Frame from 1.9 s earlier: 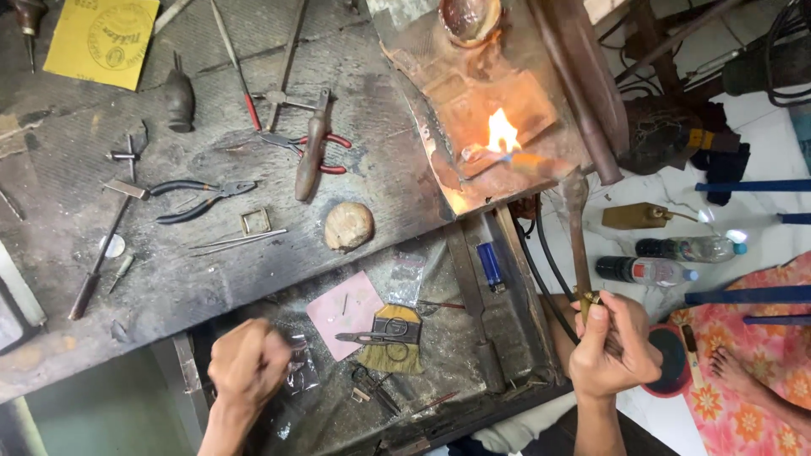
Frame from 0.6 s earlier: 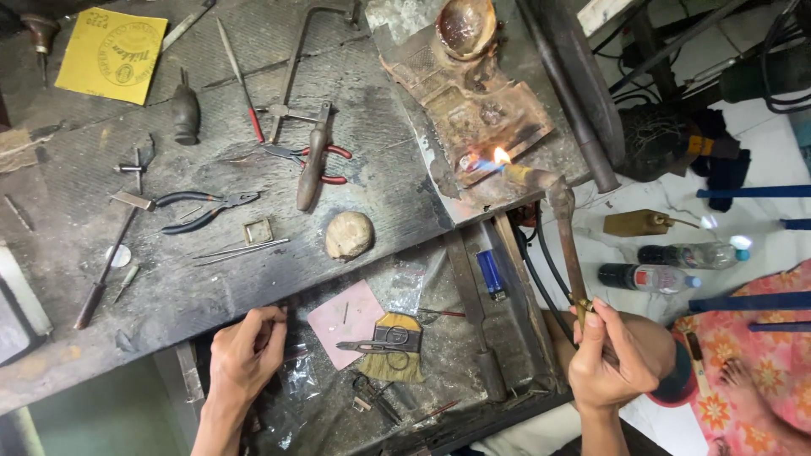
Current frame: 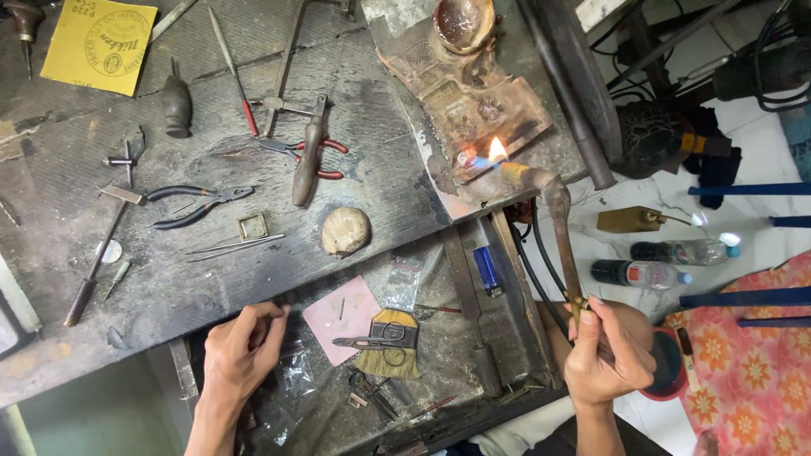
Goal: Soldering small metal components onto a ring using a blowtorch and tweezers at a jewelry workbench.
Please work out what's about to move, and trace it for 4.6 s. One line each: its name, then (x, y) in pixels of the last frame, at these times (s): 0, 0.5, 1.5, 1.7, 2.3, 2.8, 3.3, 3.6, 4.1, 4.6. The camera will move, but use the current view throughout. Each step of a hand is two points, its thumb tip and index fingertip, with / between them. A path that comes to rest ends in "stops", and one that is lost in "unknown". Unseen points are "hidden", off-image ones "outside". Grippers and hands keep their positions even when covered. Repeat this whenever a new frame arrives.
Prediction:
left hand: (282, 313)/(276, 317) (291, 320)/(275, 323) (295, 324)/(265, 355) (296, 321)/(268, 352) (295, 321)/(269, 349) (293, 322)/(270, 346) (297, 324)/(294, 300) (306, 329)/(296, 300) (306, 327)/(296, 300) (295, 323)/(294, 298)

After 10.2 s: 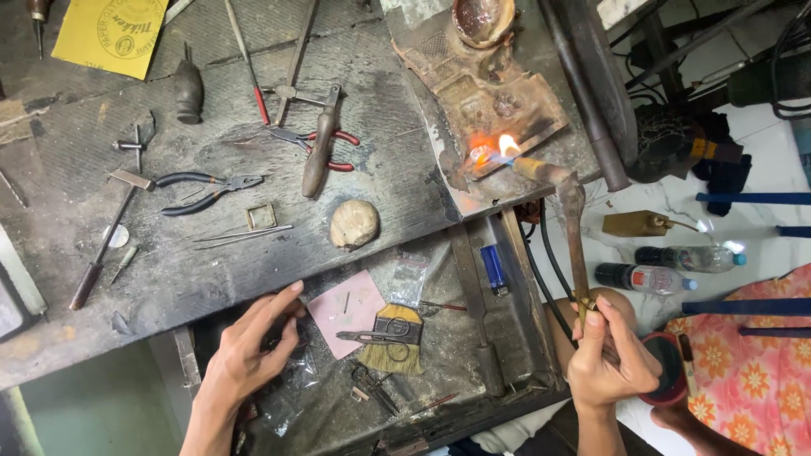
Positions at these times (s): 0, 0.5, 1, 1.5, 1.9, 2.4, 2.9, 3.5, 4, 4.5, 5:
left hand: (294, 323)/(298, 286) (292, 330)/(297, 296) (303, 333)/(287, 290) (289, 326)/(298, 280) (298, 327)/(292, 279) (309, 335)/(293, 278) (311, 335)/(293, 279) stops

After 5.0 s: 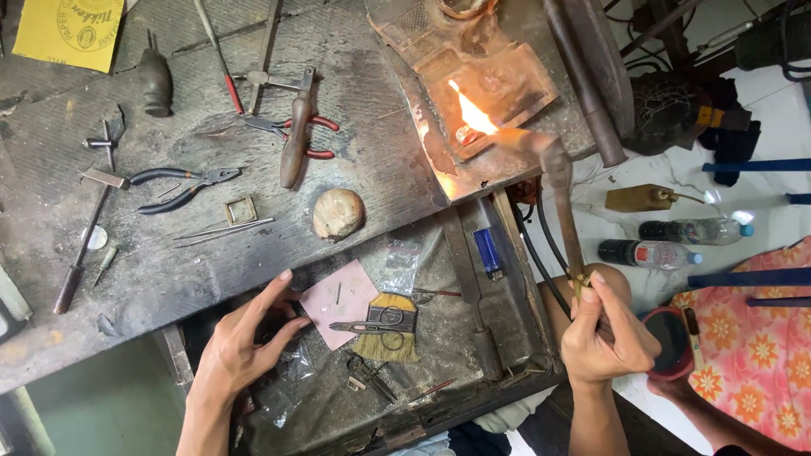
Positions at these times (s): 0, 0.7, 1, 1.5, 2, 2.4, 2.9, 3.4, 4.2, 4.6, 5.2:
right hand: (599, 285)/(599, 278) (599, 282)/(602, 273) (599, 282)/(599, 275) (601, 280)/(599, 275) (600, 282)/(602, 276) (599, 282)/(601, 276) (600, 280)/(600, 272) (600, 281)/(600, 275) (601, 281)/(601, 275) (597, 279)/(596, 271) (586, 258)/(595, 276)

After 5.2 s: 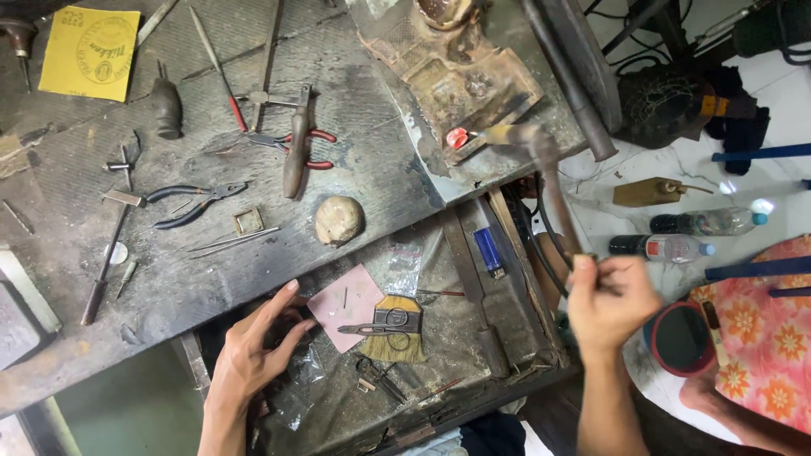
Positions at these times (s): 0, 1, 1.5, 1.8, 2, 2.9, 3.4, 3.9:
gas blowtorch with brass handle: (559, 206) outside outside stops
steel tweezers: (236, 239) (236, 239) (236, 239) (236, 239) (236, 239) (454, 112) (515, 161) (514, 160)
left hand: (310, 328)/(292, 286) (308, 334)/(292, 286) (311, 334)/(295, 288) (308, 336)/(296, 287) (305, 334)/(299, 297) (303, 356)/(295, 312) (285, 347)/(267, 308) (283, 346)/(264, 306)
right hand: (583, 251)/(593, 269) outside outside/(348, 445) (349, 424)/(344, 407) (287, 292)/(258, 291) (445, 128)/(441, 100) (509, 168)/(514, 158) (493, 148)/(494, 154)

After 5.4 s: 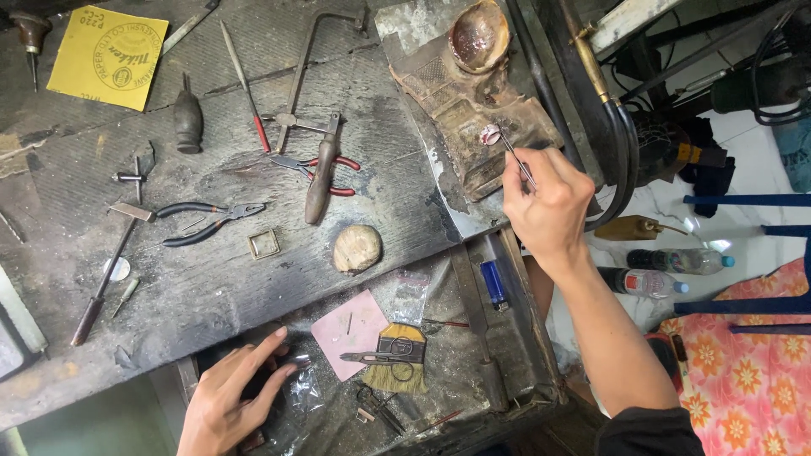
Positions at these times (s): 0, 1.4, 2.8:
steel tweezers: (517, 158) (502, 177) (513, 203)
small metal ring: (490, 134) (485, 149) (487, 172)
right hand: (513, 152)/(514, 155) (501, 183)/(502, 177) (508, 204)/(513, 199)

